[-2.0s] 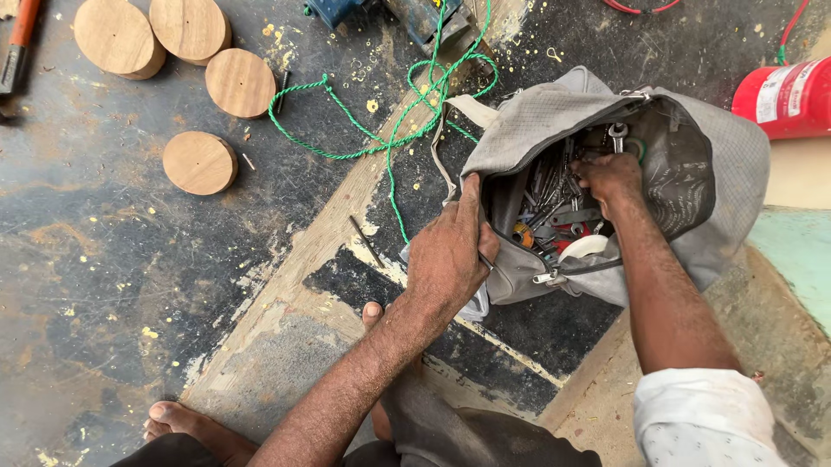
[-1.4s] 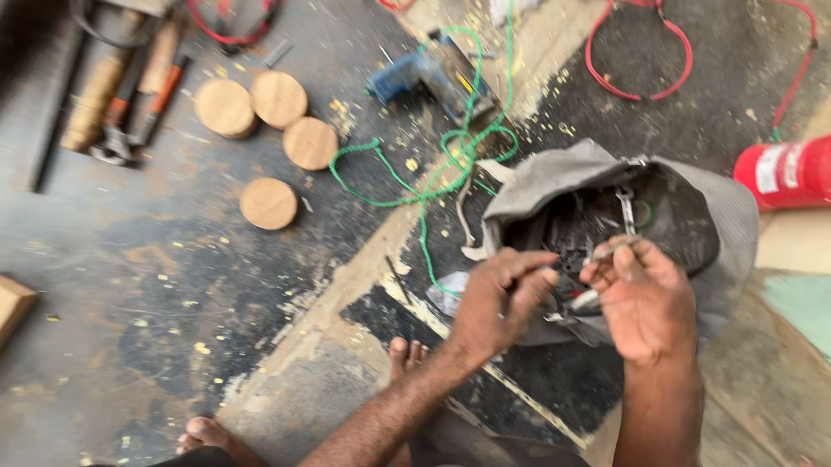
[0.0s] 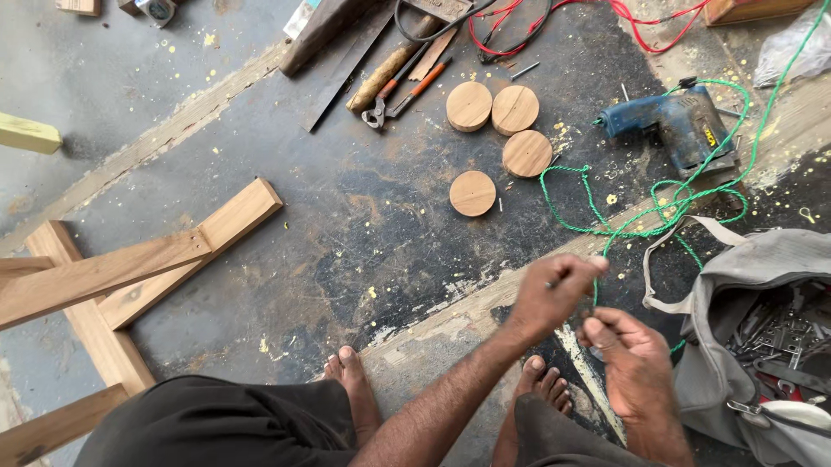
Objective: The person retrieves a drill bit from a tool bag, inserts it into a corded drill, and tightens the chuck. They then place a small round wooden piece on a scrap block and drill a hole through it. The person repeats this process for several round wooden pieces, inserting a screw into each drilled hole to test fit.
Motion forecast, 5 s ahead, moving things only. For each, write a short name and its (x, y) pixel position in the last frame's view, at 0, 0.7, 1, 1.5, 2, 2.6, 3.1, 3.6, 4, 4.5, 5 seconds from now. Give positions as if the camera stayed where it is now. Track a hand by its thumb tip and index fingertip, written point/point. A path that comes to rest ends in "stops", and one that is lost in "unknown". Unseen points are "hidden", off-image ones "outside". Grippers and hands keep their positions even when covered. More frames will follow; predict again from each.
blue corded drill: (675, 126) (675, 126) (675, 126) (675, 126) (675, 126) (675, 126) (676, 125) (606, 242) (543, 347) (607, 452) (642, 367)
green twisted power cord: (656, 214) (656, 214) (656, 214) (656, 214) (656, 214) (656, 214) (656, 214) (698, 166) (607, 204) (637, 229) (561, 218)
black chuck key: hidden hidden hidden (547, 246) (555, 254) hidden hidden (403, 190) hidden hidden hidden
long silver screw: hidden hidden (613, 197) (637, 246) (649, 263) (523, 281) (512, 290) stops
thin metal drill bit: (588, 315) (598, 303) (620, 268) (651, 268) (649, 276) (583, 281) hidden hidden hidden hidden hidden
left hand: (599, 264)/(591, 287) (572, 161)/(566, 167) (598, 195)/(600, 190) (620, 249)/(629, 242) (635, 261)/(647, 256) (516, 284)/(525, 275) (522, 200)/(512, 204) (445, 193)/(435, 218) (501, 222)/(494, 252) (643, 267)/(588, 269) (528, 236)/(525, 235)
right hand: (596, 325)/(589, 312) (595, 322)/(590, 315) (617, 282)/(618, 264) (651, 292)/(653, 266) (656, 303)/(658, 279) (587, 291)/(581, 280) (633, 161)/(722, 117) (580, 243)/(615, 206) (548, 340)/(518, 323) (586, 422)/(558, 406) (632, 348)/(596, 324)

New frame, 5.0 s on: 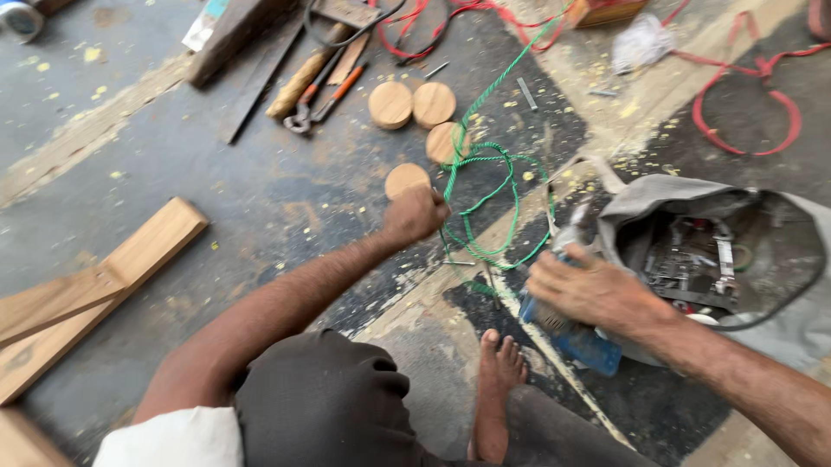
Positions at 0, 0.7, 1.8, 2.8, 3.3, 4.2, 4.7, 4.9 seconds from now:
blue corded drill: (569, 301) (404, 330) (342, 320) (333, 321) (337, 326) (341, 323) (341, 323) (351, 326)
black chuck key: hidden (331, 218) (412, 271) (379, 262) (378, 263) (378, 266) (379, 268) (372, 271)
left hand: (455, 215)/(453, 216) (356, 215)/(360, 226) (387, 241)/(398, 214) (325, 244)/(355, 263) (356, 256)/(363, 253) (313, 239)/(361, 251) (311, 238)/(361, 248) (319, 246)/(354, 249)
right hand: (558, 293)/(526, 278) (400, 319)/(366, 319) (396, 256)/(396, 237) (362, 261)/(368, 263) (329, 282)/(349, 276) (371, 279)/(364, 276) (360, 263)/(359, 256) (335, 251)/(334, 242)

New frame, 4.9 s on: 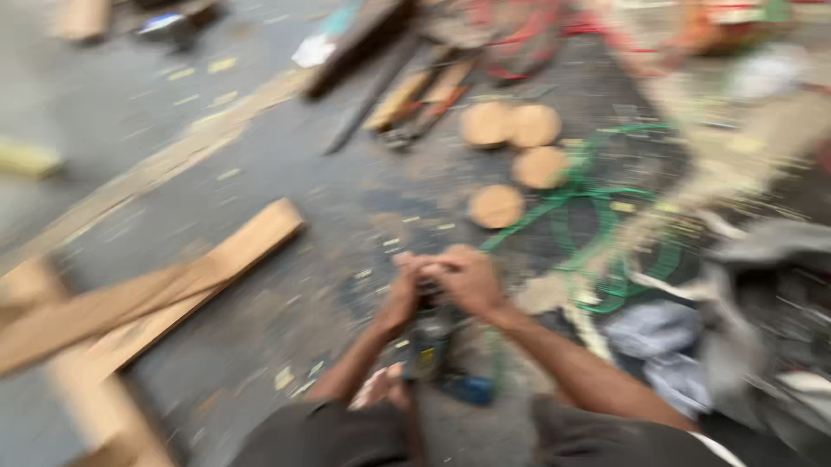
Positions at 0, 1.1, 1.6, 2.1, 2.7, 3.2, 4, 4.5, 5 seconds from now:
blue corded drill: (438, 344) (396, 347) (394, 351) (406, 348) (430, 353) (432, 363) (421, 353) stops
black chuck key: (450, 288) (402, 304) (402, 304) (402, 304) (434, 313) (539, 294) (531, 277) stops
thin metal drill bit: hidden hidden hidden hidden hidden hidden (576, 336) (512, 310) (435, 278)
left hand: (406, 260)/(435, 265) (378, 279)/(383, 289) (371, 279)/(375, 289) (386, 280)/(392, 289) (424, 303)/(430, 285) (432, 323)/(439, 303) (403, 327)/(410, 303) (418, 334)/(418, 299) (411, 334)/(420, 301)
right hand: (426, 267)/(423, 258) (791, 317)/(801, 311) (788, 313)/(796, 304) outside (439, 325)/(435, 303) (535, 293)/(537, 286) (579, 353)/(580, 354) (506, 311)/(508, 301) (437, 277)/(434, 276)

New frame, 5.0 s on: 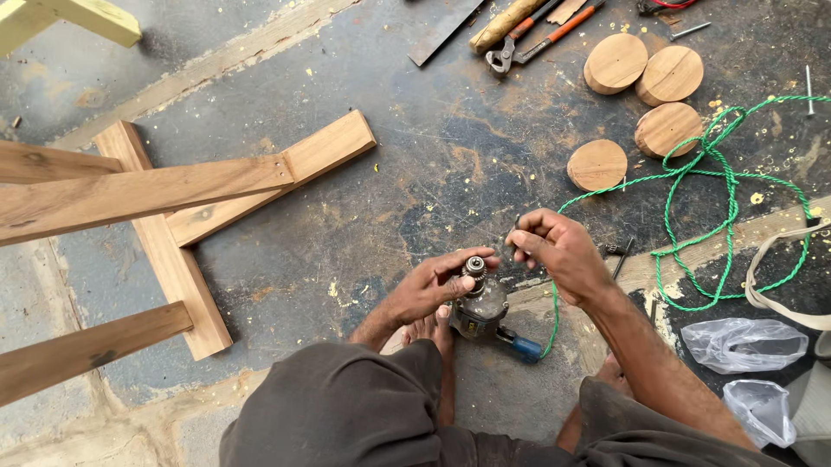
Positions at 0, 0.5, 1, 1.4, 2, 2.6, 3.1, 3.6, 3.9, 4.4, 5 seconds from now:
blue corded drill: (482, 309) (481, 310) (479, 311) (479, 310) (475, 323) (479, 316) (509, 242) (513, 252) (479, 307) (480, 308) (483, 319)
thin metal drill bit: (512, 236) (496, 237) (484, 246) hidden hidden hidden hidden hidden (525, 244) (490, 241) (509, 245)
left hand: (474, 289)/(489, 257) (482, 294)/(490, 261) (472, 282)/(486, 251) (473, 278)/(486, 258) (472, 289)/(479, 272) (483, 272)/(489, 247) (509, 242)/(512, 231) (502, 243)/(505, 232) (493, 273)/(502, 254) (488, 279)/(499, 248) (492, 273)/(502, 257)
right hand: (516, 236)/(511, 234) (504, 247)/(495, 228) (494, 246)/(489, 230) (508, 254)/(499, 248) (459, 303)/(471, 284) (476, 275)/(491, 255) (494, 254)/(493, 224) (496, 245)/(515, 240) (531, 233)/(520, 212) (490, 245)/(493, 227) (521, 222)/(518, 202)

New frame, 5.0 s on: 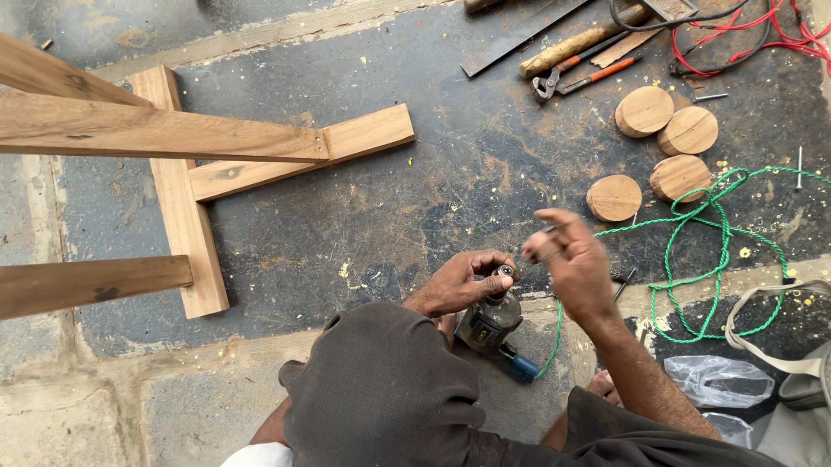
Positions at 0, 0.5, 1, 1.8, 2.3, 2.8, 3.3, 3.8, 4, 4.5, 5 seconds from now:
blue corded drill: (491, 324) (490, 317) (506, 231) (529, 244) (523, 243) (529, 237) (529, 240) (528, 242) (521, 244) (513, 251) (512, 253)
thin metal drill bit: (527, 259) hidden hidden hidden hidden (560, 183) (528, 188) (537, 189) hidden hidden hidden
left hand: (509, 282)/(516, 271) (509, 276)/(512, 241) (503, 222)/(512, 207) (532, 209)/(541, 189) (535, 207)/(542, 192) (541, 215)/(549, 191) (544, 209)/(548, 189) (543, 200)/(552, 184) (538, 196)/(547, 189) (533, 201)/(544, 201) (534, 207)/(544, 201)
right hand: (543, 240)/(542, 222) (484, 287)/(483, 255) (494, 226)/(507, 198) (514, 214)/(517, 183) (521, 208)/(531, 187) (577, 164)/(568, 156) (531, 183)/(530, 172) (542, 223)/(556, 161) (514, 219)/(530, 164) (508, 219)/(538, 170) (508, 223)/(532, 174)

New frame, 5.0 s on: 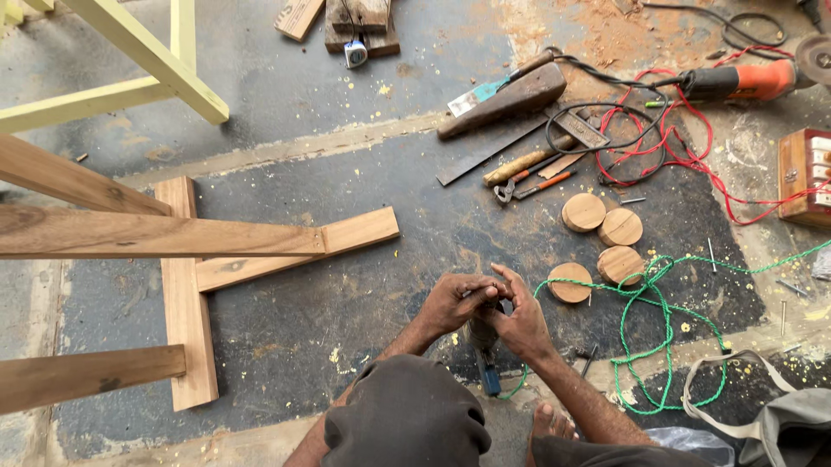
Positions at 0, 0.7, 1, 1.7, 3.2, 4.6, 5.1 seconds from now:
blue corded drill: (484, 336) (484, 331) (491, 336) (500, 321) (492, 317) (485, 312) (483, 315)
thin metal drill bit: hidden (495, 286) (501, 290) (500, 264) hidden (482, 287) (476, 280)
left hand: (498, 294)/(506, 289) (507, 300)/(513, 280) (508, 310)/(514, 276) (506, 283)/(499, 252) (493, 278)/(494, 269) (482, 278)/(487, 273) (481, 301)/(484, 276)
right hand: (479, 309)/(495, 266) (486, 302)/(507, 254) (494, 312)/(501, 257) (492, 289)/(507, 258) (484, 295)/(484, 278) (474, 302)/(483, 283) (468, 307)/(471, 285)

